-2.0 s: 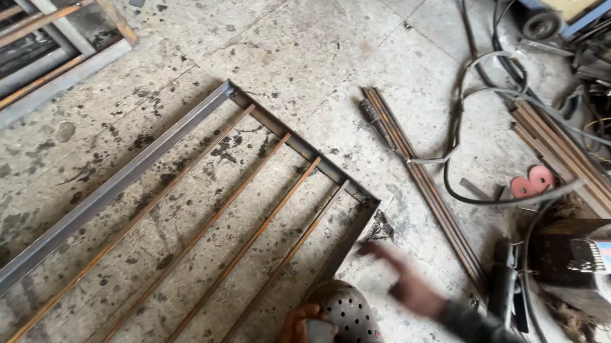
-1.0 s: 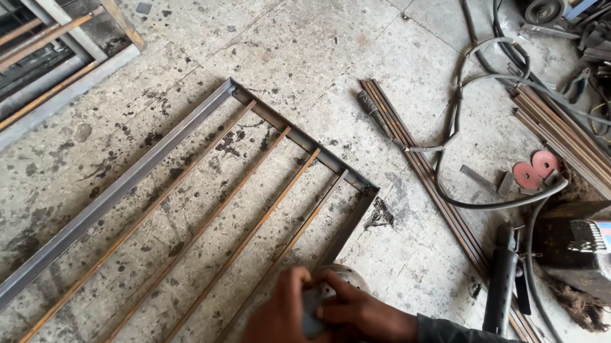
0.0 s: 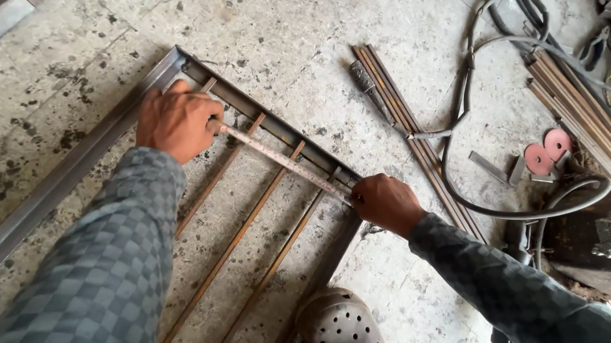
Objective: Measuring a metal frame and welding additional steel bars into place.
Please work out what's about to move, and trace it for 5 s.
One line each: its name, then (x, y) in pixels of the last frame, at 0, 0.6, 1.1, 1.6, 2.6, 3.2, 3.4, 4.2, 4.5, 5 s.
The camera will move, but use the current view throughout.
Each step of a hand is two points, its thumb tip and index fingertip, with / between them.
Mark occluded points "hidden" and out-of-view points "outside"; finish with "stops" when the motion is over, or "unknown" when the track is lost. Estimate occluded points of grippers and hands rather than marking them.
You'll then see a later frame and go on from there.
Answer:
tape measure: (216, 126) (221, 128) (222, 127) (222, 126) (221, 126) (297, 226) (394, 282) (463, 277) stops
rusty square steel bar: (235, 241) (235, 241) (235, 241) (235, 241) (235, 241) (235, 241) (235, 241) (255, 211) stops
rusty square steel bar: (283, 253) (278, 256) (281, 255) (279, 254) (275, 257) (283, 277) stops
left hand: (217, 129)/(212, 127) (222, 129)/(222, 127) (224, 127)/(224, 125) (223, 128)/(222, 126) (222, 128)/(220, 126) (297, 211)/(297, 197) (375, 250)/(371, 255) (262, 222)/(254, 207) stops
right hand: (358, 197)/(360, 201) (301, 239)/(298, 245) (302, 239)/(299, 240) (303, 240)/(293, 240) (310, 240)/(311, 247) (369, 278)/(351, 227) (387, 269)/(380, 238) (433, 258)/(438, 267) stops

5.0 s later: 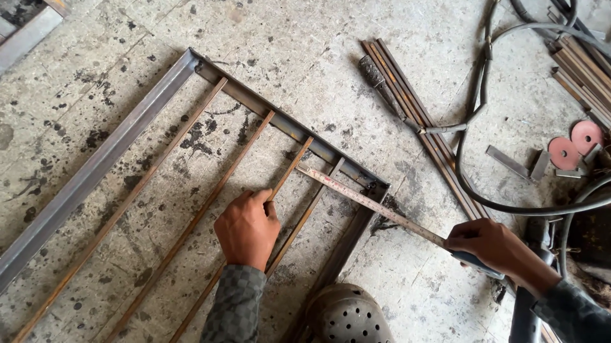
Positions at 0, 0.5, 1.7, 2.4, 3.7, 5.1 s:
tape measure: (475, 261) (471, 264) (467, 267) (457, 255) (434, 235) (392, 222)
rusty square steel bar: (122, 208) (122, 208) (122, 208) (122, 208) (122, 208) (146, 163)
rusty square steel bar: (193, 225) (193, 225) (193, 225) (193, 225) (220, 189) (198, 214)
rusty square steel bar: (270, 197) (268, 197) (267, 197) (255, 211) stops
left hand: (270, 205)/(266, 193) (267, 205)/(263, 192) (264, 203)/(261, 192) (259, 190)/(250, 183) (222, 191)/(217, 183) (147, 191)/(148, 194)
right hand: (443, 241)/(447, 250) (439, 243)/(441, 250) (437, 245)/(437, 250) (427, 232)/(427, 239) (406, 217)/(420, 222) (367, 203)/(381, 206)

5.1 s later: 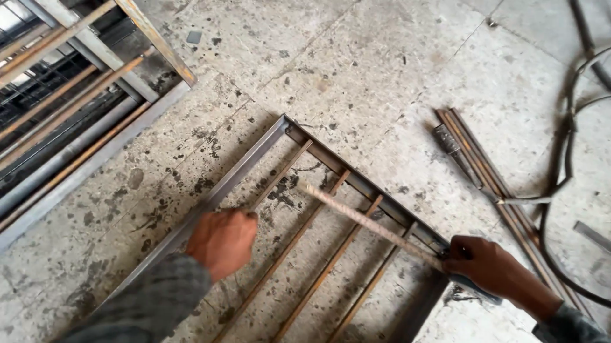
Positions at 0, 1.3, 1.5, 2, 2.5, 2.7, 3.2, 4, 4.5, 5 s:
tape measure: (474, 286) (502, 305) (525, 312) (461, 258) (445, 248) (446, 250) (449, 255) (415, 236) (414, 242) (413, 244)
rusty square steel bar: (250, 210) (248, 206) (248, 206) (249, 204) (251, 205) (253, 206) (257, 207) (260, 203) (261, 202) (259, 207)
rusty square steel bar: (282, 257) (297, 225) stops
left hand: (243, 233)/(243, 235) (295, 233)/(291, 219) (295, 233)/(290, 222) (253, 207)/(248, 195) (252, 209)/(250, 196) (253, 209)/(251, 198) (257, 211)/(256, 200) (257, 210)/(257, 200) (257, 209)/(256, 199) (262, 208)/(255, 197)
right hand: (445, 263)/(460, 267) (475, 283)/(500, 287) (492, 288)/(518, 290) (444, 244)/(452, 251) (428, 234)/(440, 246) (429, 237)/(443, 250) (434, 240)/(448, 252) (392, 215)/(399, 220) (392, 223)/(402, 233) (391, 224)/(404, 233)

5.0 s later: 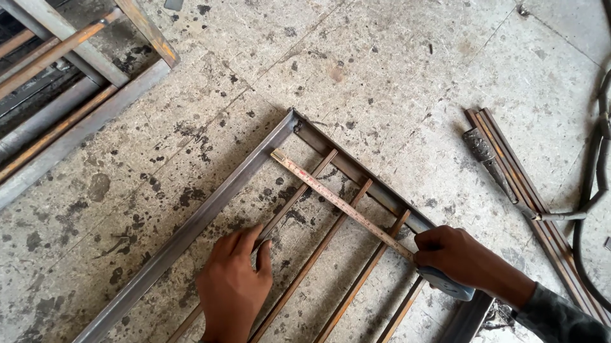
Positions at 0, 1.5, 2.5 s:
tape measure: (445, 282) (494, 311) outside
left hand: (266, 242)/(256, 226) (261, 240)/(258, 233) (267, 250)/(259, 239)
right hand: (417, 256)/(433, 268) (465, 282)/(477, 296) (504, 328)/(512, 337)

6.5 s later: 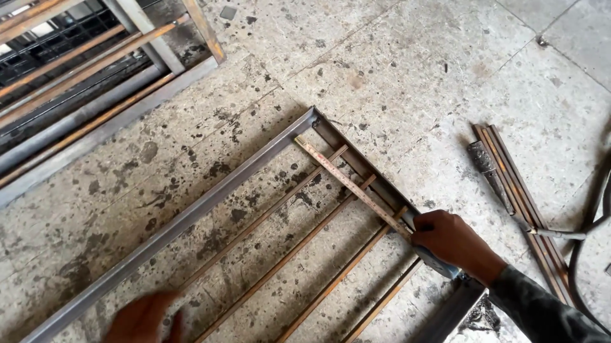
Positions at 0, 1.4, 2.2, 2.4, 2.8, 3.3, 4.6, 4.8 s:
tape measure: (436, 261) (435, 263) (460, 272) (527, 327) outside stops
rusty square steel bar: (234, 243) (266, 217) (268, 218) (271, 216) (271, 218) (269, 220) hidden hidden
welding ground clamp with cable: (490, 172) (490, 172) (490, 172) (490, 172) (490, 172) (498, 195) (549, 310) (549, 310)
left hand: (199, 292)/(192, 274) (269, 217)/(263, 211) (269, 217)/(268, 215) (274, 219)/(268, 217) (267, 227)/(258, 222) (275, 231)/(267, 224) unknown
right hand: (413, 237)/(421, 244) (412, 239)/(415, 247) (437, 234)/(439, 243) (497, 286)/(501, 283) (522, 293)/(520, 290) (516, 222)/(516, 219) outside outside

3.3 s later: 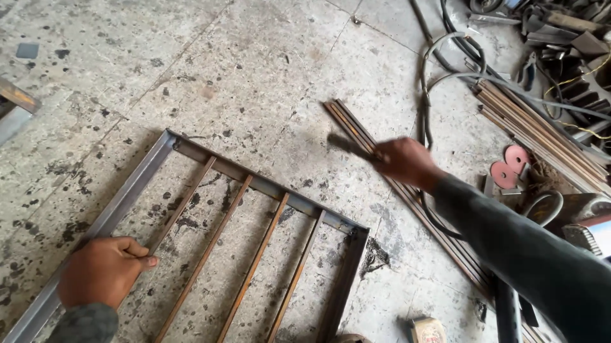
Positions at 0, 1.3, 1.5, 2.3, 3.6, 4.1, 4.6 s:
rusty square steel bar: (151, 252) hidden hidden (186, 239) hidden hidden (181, 229)
welding ground clamp with cable: (355, 149) (407, 229) (407, 229) (407, 229) (407, 229) (407, 229) hidden
black welding electrode holder: hidden (514, 315) (514, 315) (396, 301) (596, 277) outside (318, 192)
right hand: (375, 167)/(376, 164) outside outside/(534, 340) (522, 325)/(505, 282) outside outside (352, 204)/(321, 166)

